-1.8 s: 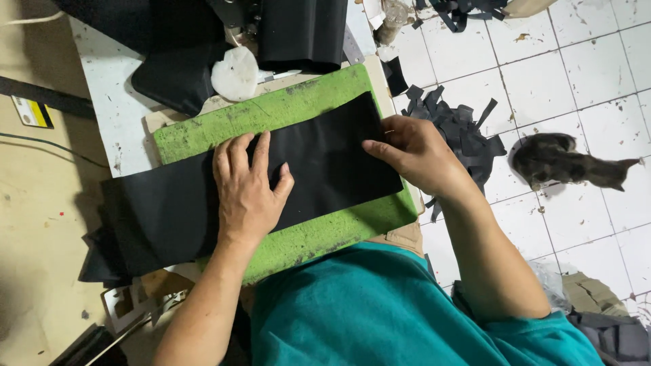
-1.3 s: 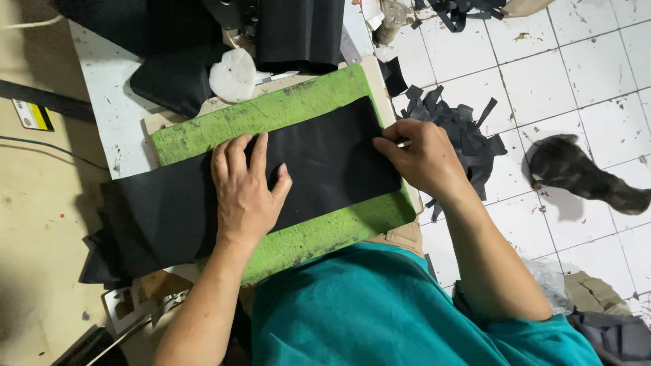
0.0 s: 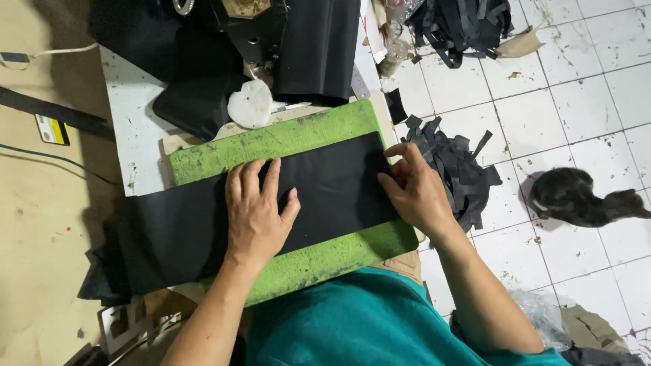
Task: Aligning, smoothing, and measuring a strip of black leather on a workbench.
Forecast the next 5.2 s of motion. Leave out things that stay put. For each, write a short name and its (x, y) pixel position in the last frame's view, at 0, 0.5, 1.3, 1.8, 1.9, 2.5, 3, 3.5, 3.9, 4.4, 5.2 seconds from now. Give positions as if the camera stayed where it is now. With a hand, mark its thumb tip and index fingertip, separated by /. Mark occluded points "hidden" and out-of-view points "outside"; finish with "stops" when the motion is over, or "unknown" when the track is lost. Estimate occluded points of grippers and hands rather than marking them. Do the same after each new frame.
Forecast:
long black leather strip: (254, 211) (253, 213) (250, 212) (249, 211) (250, 210) (239, 228) stops
left hand: (295, 189)/(279, 159) (295, 188)/(277, 159) (294, 187)/(276, 159) (306, 190)/(278, 159) (307, 189)/(278, 159) (309, 193)/(279, 159) (197, 216)/(159, 195) (123, 219)/(107, 218) (333, 204)/(325, 164) (340, 203)/(328, 164) (352, 245)/(333, 170)
right hand: (382, 180)/(389, 154) (383, 181)/(379, 160) (382, 177)/(385, 161) (386, 175)/(388, 159) (386, 176)/(388, 160) (313, 192)/(316, 151) (318, 192)/(322, 148) (315, 190)/(319, 147) (323, 184)/(324, 143) (387, 179)/(393, 172) (396, 184)/(395, 179)

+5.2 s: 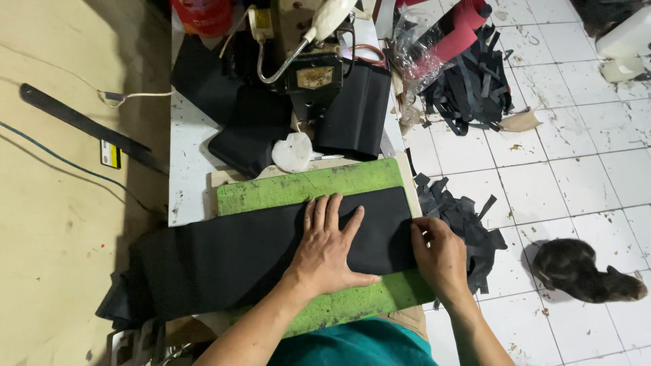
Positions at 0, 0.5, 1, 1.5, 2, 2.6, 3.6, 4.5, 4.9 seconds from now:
long black leather strip: hidden hidden outside outside (231, 9) (304, 209) (302, 208) (297, 215) (198, 248)
left hand: (374, 282)/(360, 210) (376, 250)/(363, 211) (377, 256)/(363, 213) (373, 247)/(358, 206) (377, 248)/(358, 202) (350, 237)/(333, 207) (340, 240)/(335, 218) (296, 238)/(295, 217) (131, 283)/(107, 281)
right hand: (416, 228)/(414, 223) (411, 159)/(411, 159) outside outside outside (388, 226)/(415, 191) (394, 222)/(394, 218) (396, 229)/(397, 230) (395, 234)/(402, 240)

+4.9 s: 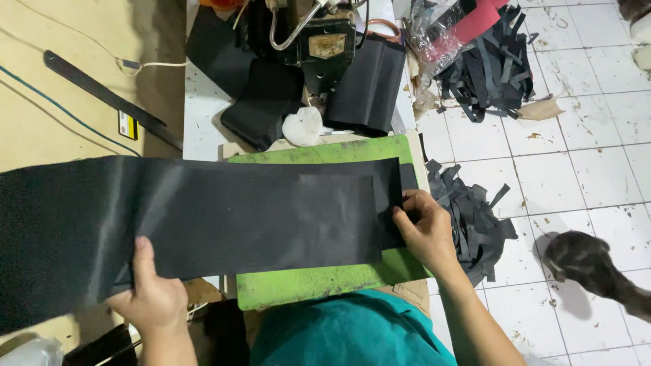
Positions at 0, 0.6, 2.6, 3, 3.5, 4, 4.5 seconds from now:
long black leather strip: (203, 217) (218, 221) (257, 228) (257, 227) (256, 229) (270, 224) (278, 223)
left hand: (140, 245)/(118, 241) (151, 246)/(124, 243) (137, 218)/(125, 165) (210, 197)/(209, 191) (197, 213)/(187, 193) (292, 215)/(280, 185) (291, 213)/(290, 186)
right hand: (398, 213)/(404, 219) (400, 215)/(406, 197) (408, 223)/(405, 205) (408, 221)/(405, 203) (409, 220)/(406, 204) stops

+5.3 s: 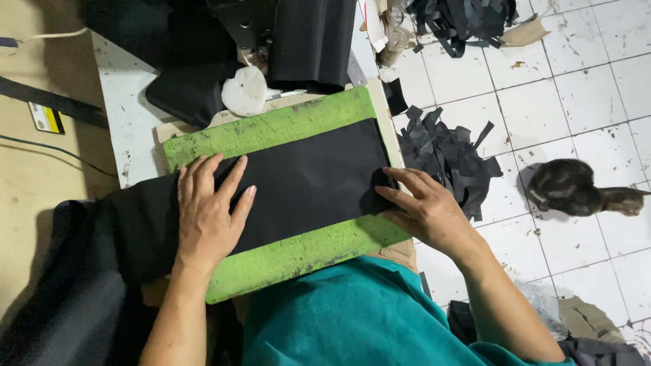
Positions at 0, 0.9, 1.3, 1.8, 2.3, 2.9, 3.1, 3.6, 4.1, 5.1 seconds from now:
long black leather strip: (236, 204) (231, 206) (218, 207) stops
long black leather strip: hidden hidden hidden hidden hidden outside outside outside outside (252, 160)
left hand: (254, 189)/(247, 160) (255, 190)/(245, 160) (234, 198)/(207, 162) (178, 198)/(158, 168) (317, 182)/(308, 141) (327, 184)/(314, 143) (328, 186)/(316, 143) (325, 182)/(313, 137) (326, 182)/(304, 132) (271, 178)/(252, 152)
right hand: (381, 210)/(378, 189) (366, 214)/(369, 190) (295, 191)/(289, 146) (305, 188)/(302, 142) (341, 155)/(344, 113) outside outside outside unknown

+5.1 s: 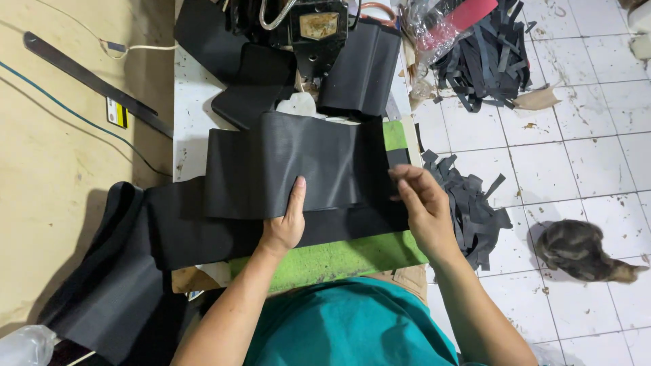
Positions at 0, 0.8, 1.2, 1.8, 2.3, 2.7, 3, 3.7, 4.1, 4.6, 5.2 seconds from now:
long black leather strip: (295, 168) (281, 170) (303, 164) (259, 199) (226, 211) (234, 209) (248, 211) (252, 219) stops
left hand: (308, 187)/(293, 162) (335, 204)/(318, 172) (298, 178)/(277, 161) (215, 224)/(194, 210) unknown
right hand: (401, 182)/(394, 168) (334, 182)/(336, 162) (389, 190)/(393, 168) (405, 214)/(401, 187) (412, 216)/(404, 190) (408, 218)/(401, 191) (409, 218)/(406, 189) (413, 218)/(403, 192) (408, 217)/(401, 191) (405, 218)/(401, 191) (339, 217)/(342, 185)

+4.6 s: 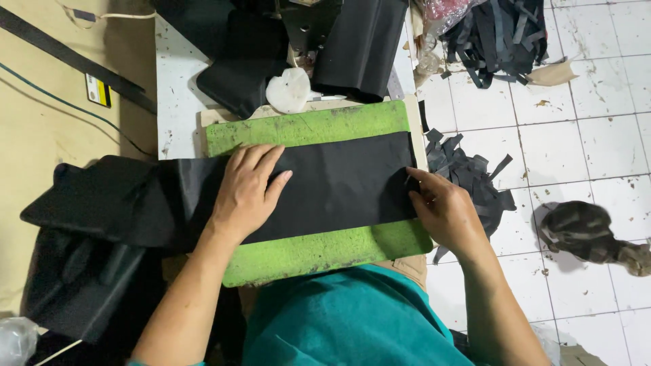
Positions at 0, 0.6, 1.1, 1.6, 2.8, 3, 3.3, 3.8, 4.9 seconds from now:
folded black leather bundle: (359, 48) (359, 48) (359, 48) (359, 48) (359, 48) (359, 48) (365, 49) outside (247, 74)
left hand: (291, 173)/(284, 147) (299, 173)/(290, 147) (299, 171)/(290, 146) (299, 171)/(292, 145) (340, 170)/(345, 142) (342, 172)/(342, 143) (343, 174)/(342, 145) (343, 173)/(342, 144) (349, 180)/(345, 154)
right hand: (410, 200)/(407, 171) (340, 199)/(343, 165) (373, 170)/(380, 132) (412, 172)/(417, 169) (345, 181)/(347, 143) (369, 122)/(386, 94) (353, 52)/(404, 27) (404, 16)/outside (232, 109)/(233, 64)

